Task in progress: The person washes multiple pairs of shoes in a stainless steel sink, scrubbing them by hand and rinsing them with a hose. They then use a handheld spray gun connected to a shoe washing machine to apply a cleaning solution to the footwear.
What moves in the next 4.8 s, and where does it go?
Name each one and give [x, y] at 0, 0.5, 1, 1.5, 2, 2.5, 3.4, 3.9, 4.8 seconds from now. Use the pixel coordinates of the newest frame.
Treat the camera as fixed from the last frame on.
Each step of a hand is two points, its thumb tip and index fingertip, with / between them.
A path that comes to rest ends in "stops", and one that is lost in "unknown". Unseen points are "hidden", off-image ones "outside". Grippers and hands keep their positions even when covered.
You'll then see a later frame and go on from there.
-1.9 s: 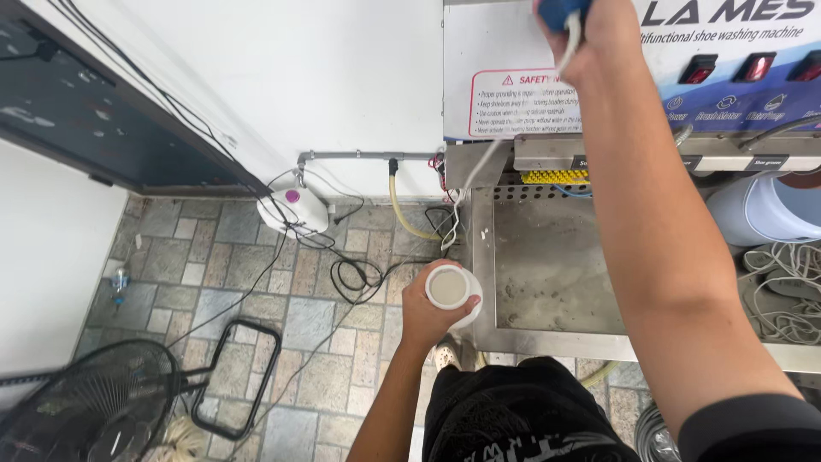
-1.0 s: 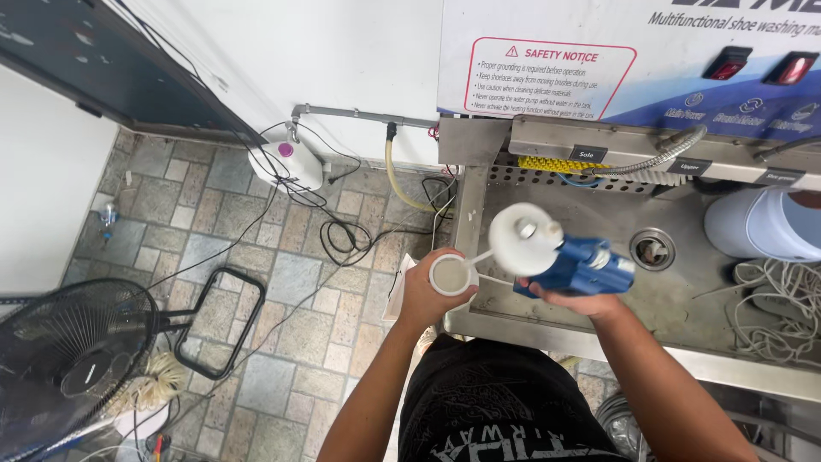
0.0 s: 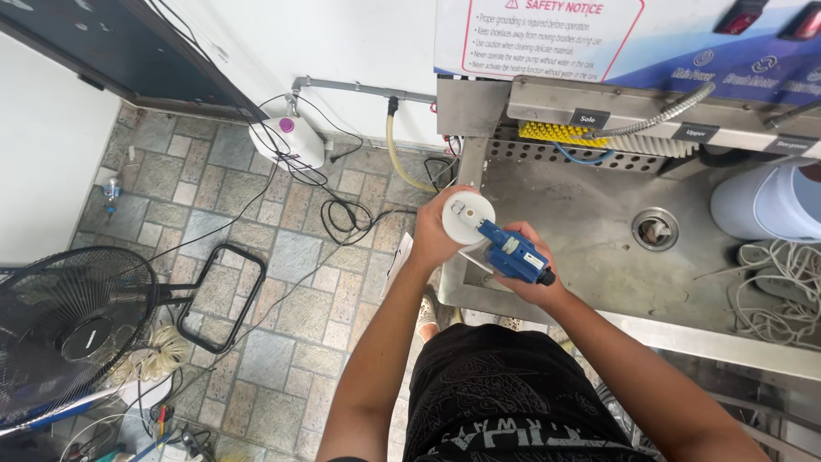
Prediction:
blue spray gun: [513, 253] [509, 228] [513, 232] [515, 232] [512, 236] [518, 235] [478, 257] stops
translucent white plastic bottle: [467, 222] [464, 211] [471, 203] [474, 202] [469, 206] [481, 200] [440, 230] [436, 240] [443, 229]
left hand: [487, 230]/[473, 191] [488, 219]/[469, 188] [495, 217]/[475, 184] [495, 216]/[476, 184] [493, 215]/[470, 184] [500, 218]/[489, 176] [468, 237]/[442, 206] [461, 249]/[437, 217] [467, 241]/[446, 207]
right hand: [494, 274]/[500, 236] [494, 252]/[491, 223] [494, 250]/[495, 222] [492, 250]/[496, 220] [492, 254]/[494, 232] [495, 251]/[499, 231] [467, 276]/[465, 253] [466, 284]/[463, 269] [468, 278]/[465, 257]

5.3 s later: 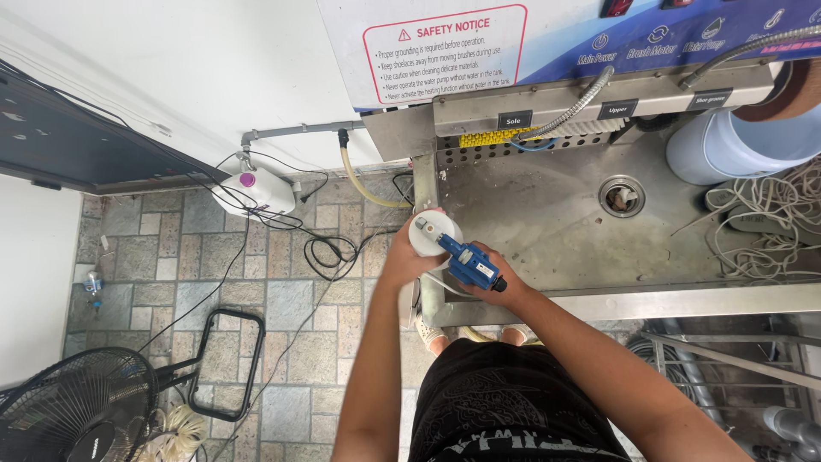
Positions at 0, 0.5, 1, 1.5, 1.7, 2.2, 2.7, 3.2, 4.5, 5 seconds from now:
blue spray gun: [470, 264] [470, 268] [469, 262] [458, 266] [460, 262] [462, 261] [460, 260] [459, 257] [529, 246] [525, 265]
translucent white plastic bottle: [434, 236] [434, 240] [436, 236] [425, 236] [429, 229] [430, 228] [428, 229] [424, 227] [507, 271] [497, 267]
left hand: [452, 251]/[436, 217] [451, 255]/[440, 214] [442, 255]/[435, 206] [441, 251]/[429, 206] [457, 237]/[431, 208] [456, 232]/[432, 212] [445, 247]/[421, 211] [453, 236]/[428, 205] [413, 249]/[408, 242] [449, 274]/[445, 265]
right hand: [460, 283]/[457, 264] [460, 285]/[455, 261] [457, 283]/[454, 261] [450, 284]/[446, 261] [450, 280]/[444, 262] [450, 280]/[447, 261] [451, 281]/[447, 262] [449, 277]/[448, 260] [520, 277]/[524, 278] [513, 297]/[518, 294]

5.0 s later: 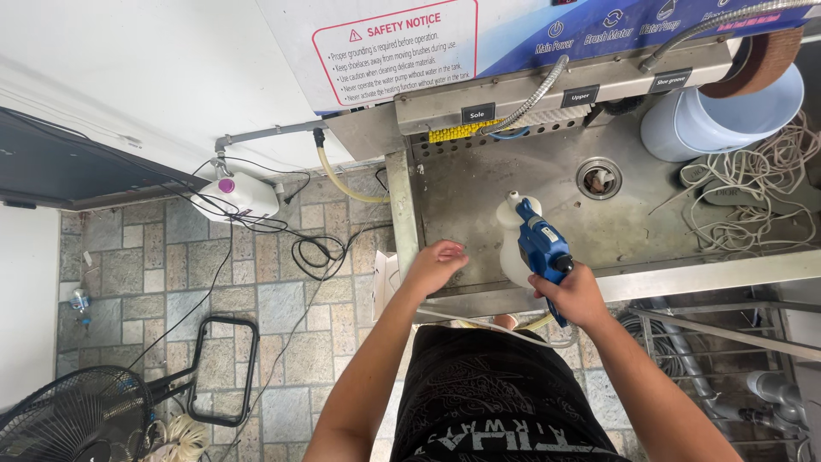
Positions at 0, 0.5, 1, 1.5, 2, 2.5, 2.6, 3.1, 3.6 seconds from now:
blue spray gun: [544, 248] [546, 250] [543, 244] [553, 252] [570, 261] [569, 258] [568, 259] [587, 234] [572, 235]
translucent white plastic bottle: [516, 250] [519, 252] [522, 248] [514, 256] [534, 256] [533, 252] [533, 254] [547, 248] [545, 253]
left hand: [466, 257]/[460, 249] [462, 250]/[460, 244] [459, 247]/[457, 243] [466, 241]/[474, 245] [515, 235]/[536, 241] [516, 230]/[534, 235] [515, 229]/[533, 232] [486, 242]/[494, 241] [422, 240]/[427, 237]
right hand: [532, 280]/[536, 278] [535, 280]/[545, 274] [533, 275]/[545, 271] [538, 289]/[538, 279] [552, 293]/[562, 288] [550, 289]/[560, 289] [549, 288]/[559, 288] [567, 269]/[575, 268] [566, 271]/[588, 284]

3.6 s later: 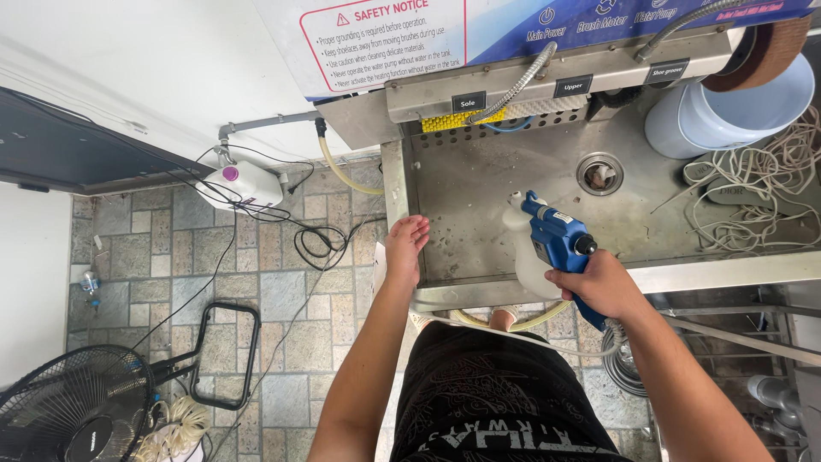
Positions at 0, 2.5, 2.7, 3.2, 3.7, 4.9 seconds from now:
blue spray gun: [562, 241] outside outside hidden hidden hidden
translucent white plastic bottle: [531, 254] outside outside hidden hidden hidden
left hand: [413, 222]/[419, 220] [296, 205]/[298, 197] [309, 224]/[313, 216] [569, 300]/[574, 291] [568, 461]/[570, 457] outside
right hand: [549, 277]/[568, 293] outside outside [608, 433]/[615, 428] outside outside

